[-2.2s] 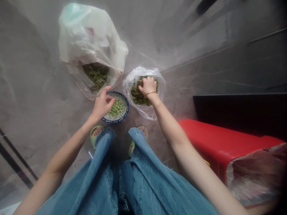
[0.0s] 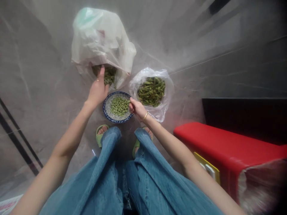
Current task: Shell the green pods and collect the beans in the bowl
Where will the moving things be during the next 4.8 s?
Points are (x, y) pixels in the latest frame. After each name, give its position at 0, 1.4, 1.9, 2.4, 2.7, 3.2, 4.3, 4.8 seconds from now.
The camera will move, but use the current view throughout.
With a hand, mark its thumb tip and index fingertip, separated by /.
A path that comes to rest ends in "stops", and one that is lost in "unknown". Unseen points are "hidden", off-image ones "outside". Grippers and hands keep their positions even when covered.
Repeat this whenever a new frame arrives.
green bean pod: (130, 104) (123, 107) (124, 104) hidden hidden hidden hidden hidden
green bean pod: hidden hidden hidden hidden (160, 91) (131, 103) (129, 102) (129, 102)
left hand: (110, 86)/(105, 70) (121, 104)/(124, 98) (120, 101)/(123, 96) (112, 87)/(111, 75) (119, 97)/(119, 88) (129, 104)/(132, 93) (127, 105)/(129, 94) (129, 103)/(132, 94)
right hand: (130, 96)/(133, 107) (124, 109)/(124, 111) (124, 103)/(124, 103) (157, 92)/(156, 90) (160, 91)/(159, 90) (131, 104)/(133, 107) (127, 98)/(131, 107) (128, 95)/(134, 107)

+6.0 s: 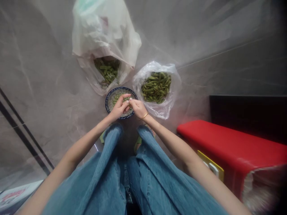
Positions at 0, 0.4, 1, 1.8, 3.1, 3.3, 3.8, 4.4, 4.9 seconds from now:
green bean pod: hidden hidden (161, 93) (161, 88) (127, 99) (126, 98) (125, 104) (121, 105) (124, 109)
left hand: (130, 101)/(131, 96) (125, 106)/(129, 99) (129, 105)/(133, 97) (128, 103)/(131, 97) (126, 99)/(128, 94) (126, 98)/(126, 95) (125, 97)/(123, 93) (121, 99)/(117, 95) (121, 94)/(118, 90)
right hand: (130, 98)/(130, 109) (119, 82)/(119, 77) (161, 95)/(160, 92) (160, 86)/(164, 88) (125, 95)/(129, 104) (126, 98)/(125, 103) (125, 106)/(125, 106) (123, 107)/(120, 108) (125, 108)/(124, 112)

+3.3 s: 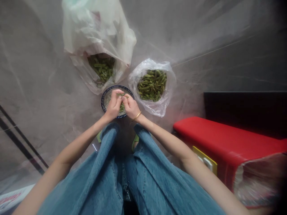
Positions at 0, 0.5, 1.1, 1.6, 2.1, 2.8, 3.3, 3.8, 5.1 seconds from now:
green bean pod: (122, 97) (121, 103) (117, 103) (120, 107) (123, 103) (121, 105) (125, 104) (127, 98) (127, 98)
left hand: (121, 96)/(122, 93) (121, 95)/(118, 91) (117, 97)/(112, 94) (116, 92)/(114, 89) (121, 100)/(121, 92) (123, 101)/(121, 96) (106, 81)/(100, 72) (125, 100)/(128, 91) (126, 100)/(129, 91)
right hand: (121, 96)/(121, 102) (121, 105)/(120, 105) (118, 105)/(116, 107) (120, 107)/(120, 111) (123, 104)/(126, 109) (120, 105)/(121, 109) (127, 103)/(122, 103) (126, 96)/(127, 90) (127, 95)/(127, 96)

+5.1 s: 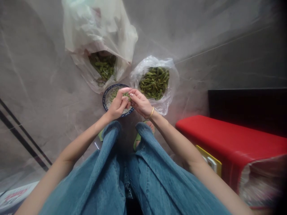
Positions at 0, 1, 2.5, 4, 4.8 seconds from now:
right hand: (129, 94)/(129, 94) (127, 99)/(129, 98) (127, 101)/(128, 99) (130, 97)/(132, 97) (126, 95)/(129, 103)

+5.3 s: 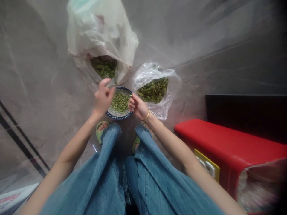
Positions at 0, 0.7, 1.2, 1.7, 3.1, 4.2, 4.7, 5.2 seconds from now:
green bean pod: (131, 96) (127, 99) (126, 101) (126, 98) (125, 99) hidden hidden hidden
left hand: (113, 87)/(109, 79) (126, 102)/(130, 90) (126, 104)/(127, 88) (128, 99)/(123, 84) (119, 97)/(118, 86) (139, 87)/(145, 83) (140, 92)/(146, 91) (138, 92)/(143, 92)
right hand: (131, 91)/(134, 103) (128, 95)/(132, 106) (126, 98)/(130, 108) (127, 95)/(128, 103) (122, 96)/(125, 102) (162, 87)/(161, 88) (152, 91)/(155, 81) (161, 88)/(161, 82)

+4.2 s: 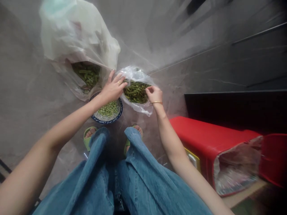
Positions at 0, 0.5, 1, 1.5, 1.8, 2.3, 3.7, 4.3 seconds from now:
green bean pod: hidden hidden (147, 90) (136, 92) (122, 101) (115, 100) (106, 102) (108, 110)
left hand: (124, 90)/(129, 86) (125, 95)/(131, 93) (123, 95)/(128, 95) (123, 92)/(126, 86) (116, 99)/(119, 92) (112, 102)/(112, 92) (106, 102)/(108, 97) (107, 108)/(107, 103)
right hand: (146, 89)/(145, 90) (137, 94)/(140, 83) (145, 91)/(145, 85) (140, 88)/(134, 85) (125, 95)/(118, 94) (114, 97)/(119, 106) (106, 102)/(109, 109) (108, 107)/(111, 115)

